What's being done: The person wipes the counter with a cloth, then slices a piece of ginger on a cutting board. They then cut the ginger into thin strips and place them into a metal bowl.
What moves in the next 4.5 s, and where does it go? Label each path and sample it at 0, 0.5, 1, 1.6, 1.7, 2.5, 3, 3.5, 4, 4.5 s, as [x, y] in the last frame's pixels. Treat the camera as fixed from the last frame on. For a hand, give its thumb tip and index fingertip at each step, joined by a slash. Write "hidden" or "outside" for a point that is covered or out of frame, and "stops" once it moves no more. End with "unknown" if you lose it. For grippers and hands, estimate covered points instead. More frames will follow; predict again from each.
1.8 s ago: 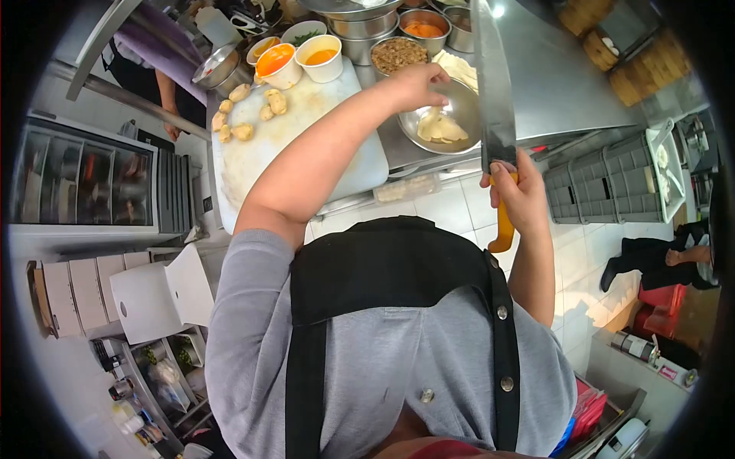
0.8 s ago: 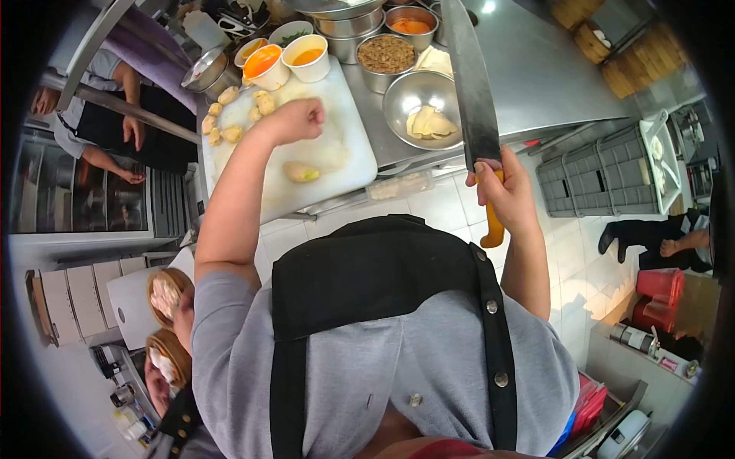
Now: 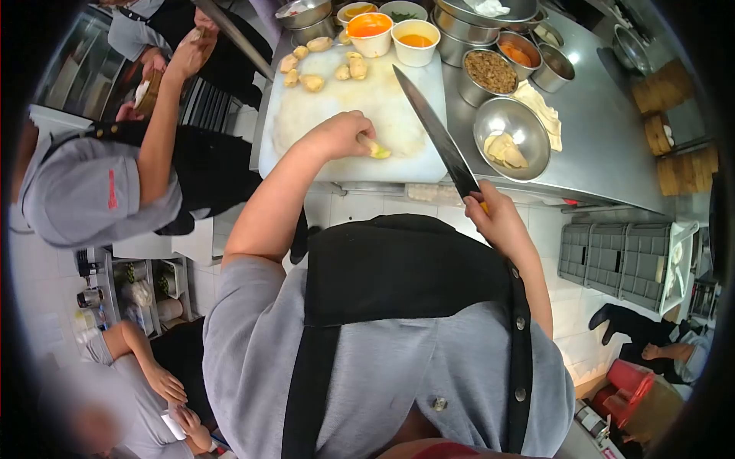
chef's knife with yellow handle: [450, 158] [418, 161] [425, 169] [422, 169] [426, 173] [411, 159] stops
peeled ginger piece: [374, 148] [382, 138] stops
left hand: [363, 151]/[368, 135] [388, 131]/[380, 144] [390, 128]/[380, 144] [388, 130]/[386, 146] [388, 131]/[385, 147] [390, 132]/[380, 140] stops
right hand: [469, 202]/[477, 199] [439, 192]/[446, 188] [451, 206]/[454, 201] [444, 210]/[447, 196] [448, 214]/[449, 200] [437, 196]/[437, 188] stops

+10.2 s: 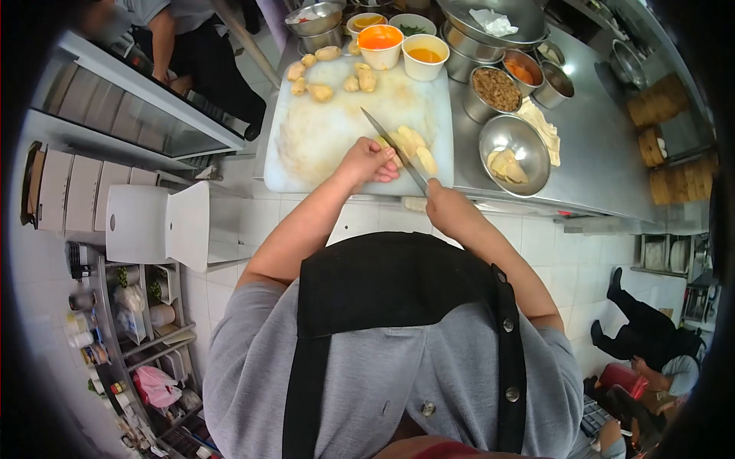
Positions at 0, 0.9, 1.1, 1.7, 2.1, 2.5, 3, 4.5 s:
chef's knife with yellow handle: [412, 170] [410, 168] [419, 179] [424, 185] [406, 166] [418, 178] [425, 186] [420, 181]
right hand: [435, 201]/[436, 195] [432, 196]/[433, 190] [443, 213]/[443, 205] [447, 220]/[448, 211] [429, 199]/[429, 192] [442, 213]/[444, 206] [450, 223]/[451, 212] [445, 217]/[446, 207]

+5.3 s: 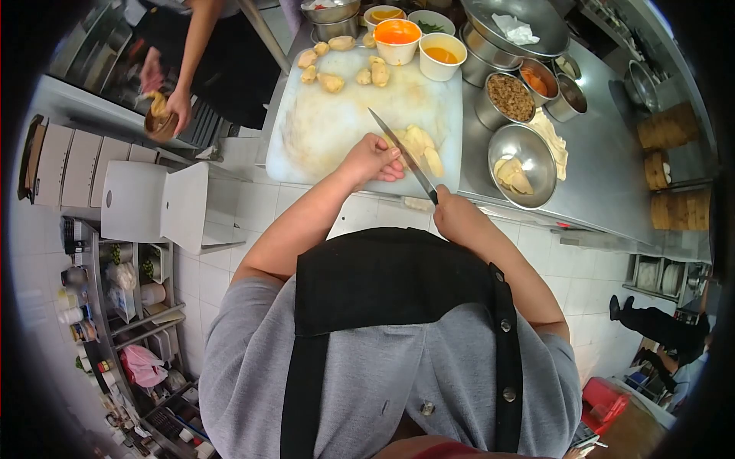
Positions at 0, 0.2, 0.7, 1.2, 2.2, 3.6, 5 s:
chef's knife with yellow handle: [419, 174] [413, 169] [423, 179] [426, 184] [408, 160] [427, 186] [427, 186]
right hand: [443, 209]/[443, 202] [438, 204]/[435, 197] [446, 209]/[446, 204] [448, 220]/[451, 213] [432, 198]/[431, 193] [450, 225]/[452, 216] [449, 226]/[449, 218]

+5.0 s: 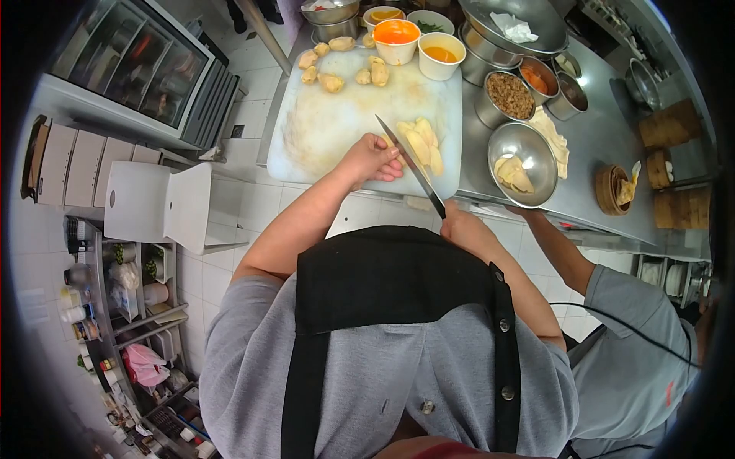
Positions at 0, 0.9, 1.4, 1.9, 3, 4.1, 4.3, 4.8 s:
chef's knife with yellow handle: [426, 185] [417, 175] [409, 159] [429, 160] [486, 220] [437, 190] [441, 189] [531, 219]
bunch of thin ginger slices: [421, 142] [421, 142] [421, 142] [421, 142] [421, 142] [427, 128] [428, 127] [524, 133]
left hand: [398, 146]/[386, 149] [395, 148]/[387, 149] [396, 150]/[385, 149] [383, 145]/[371, 133] [412, 106]/[417, 103] [440, 135]/[418, 109] [437, 133]/[418, 107] [531, 143]/[525, 118]
right hand: [448, 225]/[449, 216] [441, 215]/[440, 206] [431, 196]/[431, 192] [441, 190]/[447, 179] [489, 268]/[500, 260] [441, 207]/[436, 206] [444, 207]/[439, 205] [529, 255]/[524, 259]

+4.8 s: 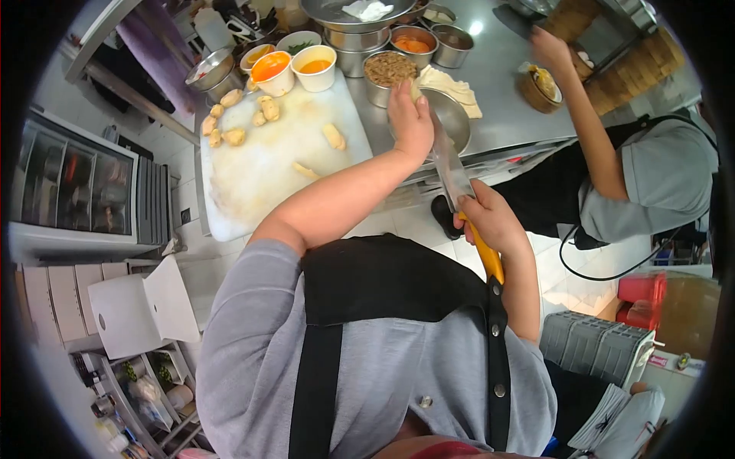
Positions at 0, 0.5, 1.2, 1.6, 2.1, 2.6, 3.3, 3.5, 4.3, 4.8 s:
chef's knife with yellow handle: [448, 166] [465, 172] [431, 170] [438, 170] [358, 185] [373, 168] [468, 158] [462, 158] [381, 166] [337, 180]
peeled ginger piece: [307, 172] [307, 172] [307, 172] [304, 171] [300, 170] [291, 170] [279, 170] [279, 170] [279, 170] [285, 155]
bunch of thin ginger slices: [415, 96] [419, 135] stops
thin ginger slice: [334, 137] [334, 137] [342, 129] [380, 113] hidden hidden hidden hidden hidden hidden
left hand: [422, 101]/[406, 82] [402, 110]/[400, 103] [356, 123]/[343, 116] [391, 114]/[390, 103] [299, 175]/[298, 167] [287, 156]/[290, 137] [390, 112]/[402, 106] [419, 145]/[422, 136] [273, 155]/[274, 144] [282, 169]/[284, 157]
right hand: [462, 198]/[462, 205] [472, 208]/[474, 214] [443, 208]/[451, 215] [444, 209]/[454, 214] [379, 221]/[389, 218] [381, 200]/[393, 197] [465, 200]/[468, 204] [463, 200]/[465, 201] [388, 205]/[394, 205] [347, 212]/[354, 191]

